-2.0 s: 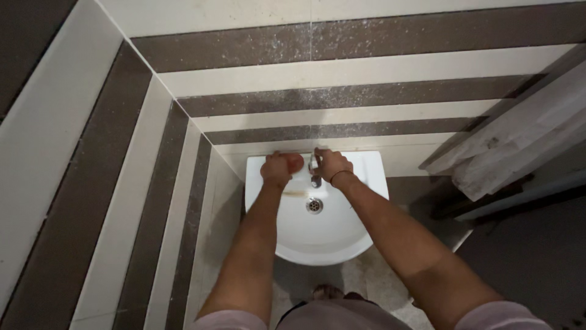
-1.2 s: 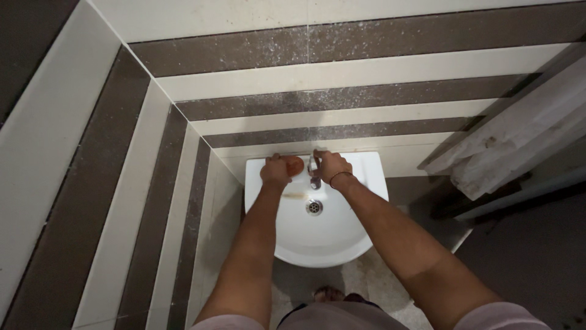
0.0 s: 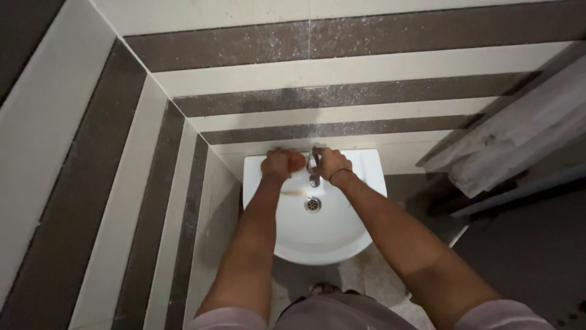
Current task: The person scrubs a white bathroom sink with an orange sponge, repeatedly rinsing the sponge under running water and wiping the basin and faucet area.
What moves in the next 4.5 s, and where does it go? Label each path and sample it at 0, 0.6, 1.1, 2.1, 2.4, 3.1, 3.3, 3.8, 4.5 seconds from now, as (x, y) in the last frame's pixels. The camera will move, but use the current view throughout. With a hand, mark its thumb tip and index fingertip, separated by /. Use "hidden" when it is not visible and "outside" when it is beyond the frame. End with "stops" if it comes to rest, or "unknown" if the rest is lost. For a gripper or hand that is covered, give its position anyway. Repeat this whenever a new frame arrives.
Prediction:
orange scrubbing sponge: (294, 162) (290, 162) (274, 160) (263, 159) (261, 165) (283, 180) (308, 199) (345, 214) (378, 162)
left hand: (289, 176)/(287, 153) (285, 176)/(282, 153) (271, 171)/(265, 157) (261, 177)/(257, 155) (257, 184)/(253, 160) (276, 194)/(276, 172) (304, 215)/(304, 196) (342, 228)/(339, 208) (323, 166)/(319, 161)
right hand: (311, 172)/(313, 152) (311, 171)/(314, 152) (311, 174)/(314, 152) (312, 174)/(314, 155) (311, 172)/(314, 153) (317, 173)/(316, 152) (316, 206)/(321, 198) (344, 227)/(340, 206) (380, 177)/(381, 158)

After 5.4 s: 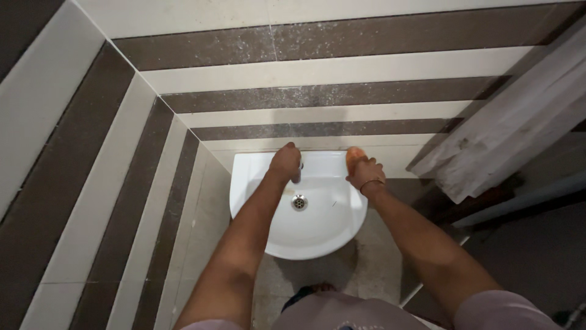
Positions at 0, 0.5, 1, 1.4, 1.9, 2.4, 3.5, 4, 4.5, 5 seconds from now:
orange scrubbing sponge: (356, 160) (347, 162) (336, 165) (318, 167) (314, 164) stops
left hand: (293, 180)/(294, 164) (292, 179)/(293, 164) (291, 178)/(291, 166) (294, 177)/(293, 164) (294, 172)/(293, 159) (292, 173)/(290, 157) (290, 163)/(293, 158) (291, 170)/(290, 157) (291, 162)/(290, 153) (289, 175)/(288, 155)
right hand: (346, 180)/(365, 161) (355, 174)/(351, 164) (348, 174)/(345, 162) (332, 173)/(321, 162) (329, 165)/(318, 158) (330, 163)/(319, 157) (330, 166)/(321, 158) (332, 169)/(322, 162) (331, 170)/(324, 152) (328, 170)/(323, 157)

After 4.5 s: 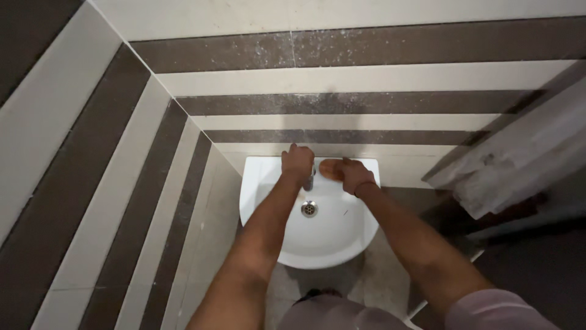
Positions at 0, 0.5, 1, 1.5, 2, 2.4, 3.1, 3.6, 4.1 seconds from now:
orange scrubbing sponge: (332, 170) (332, 169) (334, 165) (346, 164) (367, 166) (364, 168) (362, 174) (362, 178) (363, 173)
left hand: (307, 168)/(306, 159) (304, 182)/(304, 161) (305, 176)/(305, 160) (303, 183)/(304, 165) (301, 181)/(304, 167) (300, 176)/(299, 164) (301, 173)/(301, 164) (302, 173)/(301, 163) (299, 182)/(299, 170)
right hand: (347, 178)/(340, 159) (344, 178)/(339, 164) (344, 176)/(338, 165) (351, 180)/(351, 156) (355, 182)/(372, 163) (353, 186)/(369, 163) (353, 192)/(367, 163) (354, 194)/(367, 165) (355, 189)/(369, 163)

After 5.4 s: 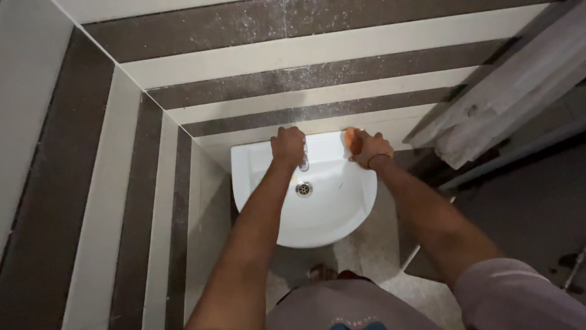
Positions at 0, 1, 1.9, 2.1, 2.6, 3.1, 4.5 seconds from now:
orange scrubbing sponge: (354, 141) (329, 156) (302, 227) (340, 212) (299, 229) (339, 202) (299, 228)
left hand: (301, 156)/(299, 147) (302, 156)/(302, 146) (288, 219)/(286, 215) (285, 221)/(284, 218) (290, 219)/(288, 218) (295, 220)/(292, 217) (294, 221)/(282, 216)
right hand: (349, 161)/(358, 130) (336, 165)/(331, 149) (306, 239)/(306, 224) (329, 215)/(343, 209) (292, 241)/(301, 226) (343, 212)/(346, 203) (294, 233)/(306, 222)

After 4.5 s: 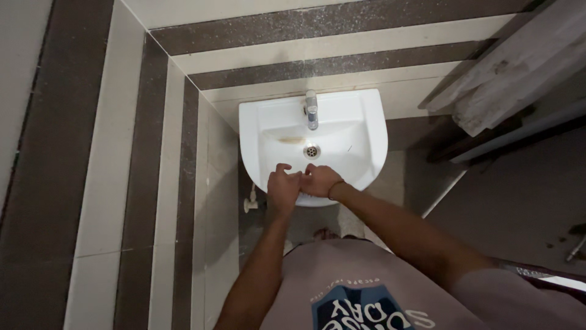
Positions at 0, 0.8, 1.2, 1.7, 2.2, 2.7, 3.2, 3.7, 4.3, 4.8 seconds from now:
orange scrubbing sponge: (304, 182) (314, 182) (327, 178) (324, 177) (357, 164) (315, 181) (342, 171) (320, 183) (321, 182) (342, 173)
left hand: (300, 174)/(287, 168) (305, 172)/(291, 166) (304, 169)/(292, 162) (309, 167)/(298, 158) (310, 169)/(301, 161) (305, 170)/(295, 161) stops
right hand: (299, 186)/(312, 176) (313, 188)/(311, 182) (322, 179)/(335, 168) (320, 177)/(335, 164) (356, 170)/(362, 151) (308, 186)/(316, 166) (342, 172)/(348, 153) (313, 183)/(325, 168) (314, 185)/(320, 182) (338, 175)/(350, 152)

